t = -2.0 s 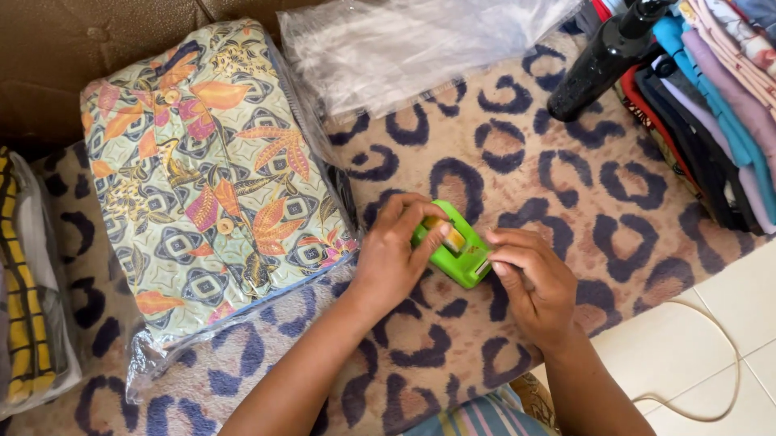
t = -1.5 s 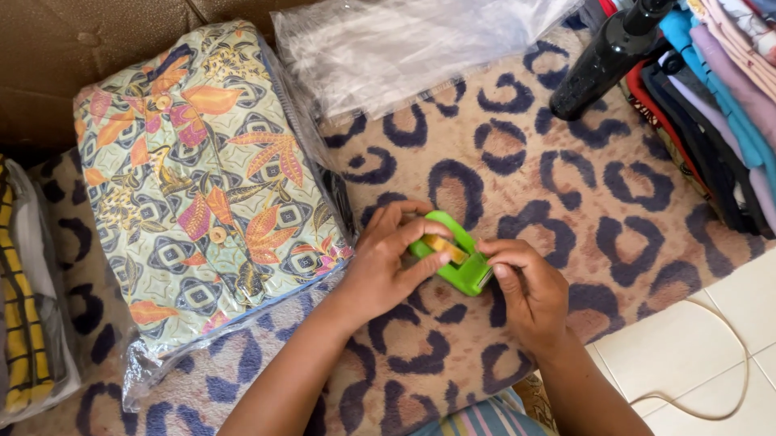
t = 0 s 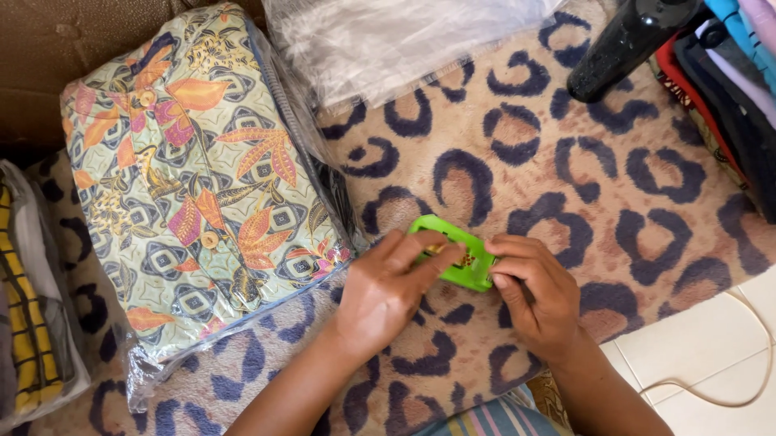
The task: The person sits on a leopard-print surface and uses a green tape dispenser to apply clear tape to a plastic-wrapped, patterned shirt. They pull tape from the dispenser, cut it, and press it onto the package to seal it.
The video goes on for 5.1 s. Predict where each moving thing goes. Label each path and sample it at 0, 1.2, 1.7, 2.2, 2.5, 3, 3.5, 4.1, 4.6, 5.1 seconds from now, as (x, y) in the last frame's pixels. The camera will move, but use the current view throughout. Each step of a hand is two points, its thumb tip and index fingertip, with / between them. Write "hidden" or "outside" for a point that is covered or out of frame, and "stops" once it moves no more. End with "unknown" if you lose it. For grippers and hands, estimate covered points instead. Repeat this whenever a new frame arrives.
green tape dispenser: (451, 252) (449, 253) (454, 255) (454, 254) (457, 251) (455, 251) (439, 264) stops
strip of clear tape: hidden (501, 272) (501, 271) (505, 266) (508, 262) (514, 254) (432, 412) (314, 426) outside (257, 425)
left hand: (441, 260)/(460, 251) (466, 283)/(468, 245) (467, 280)/(487, 268) (470, 281)/(490, 269) (455, 278)/(492, 262) (458, 275)/(485, 263) (388, 412)/(403, 409) outside outside outside
right hand: (499, 272)/(492, 269) (534, 290)/(511, 278) (533, 286)/(511, 278) (524, 293)/(514, 282) (519, 283)/(512, 276) (541, 269)/(528, 259) (467, 408)/(469, 414) (354, 393)/(354, 387) outside (275, 426)/(272, 426)

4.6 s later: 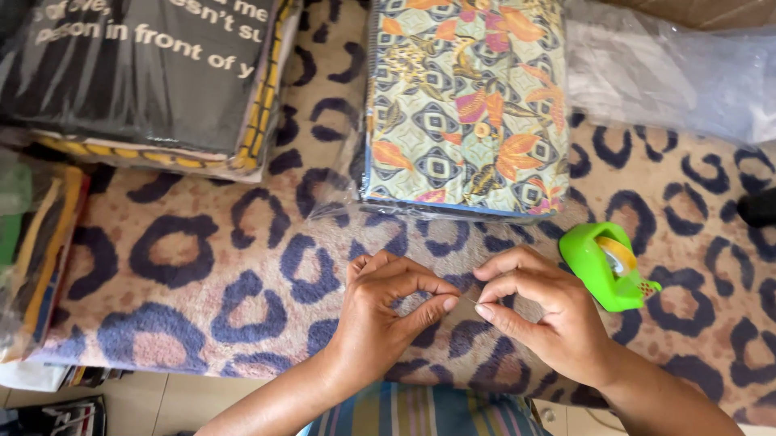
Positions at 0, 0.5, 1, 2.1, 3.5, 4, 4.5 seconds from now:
strip of clear tape: (469, 302) (447, 289) (439, 247) (405, 244) (408, 220) (415, 222) hidden
left hand: (456, 302)/(455, 295) (359, 269)/(330, 232) (348, 219)/(337, 229) (393, 207)/(391, 213) (401, 216)/(394, 220) (409, 213)/(391, 225) (426, 208)/(421, 146)
right hand: (482, 306)/(484, 304) (468, 297)/(464, 296) (459, 270)/(455, 258) (415, 256)/(421, 246) (405, 226)/(417, 229) (417, 231)/(424, 231) (431, 229)/(433, 225)

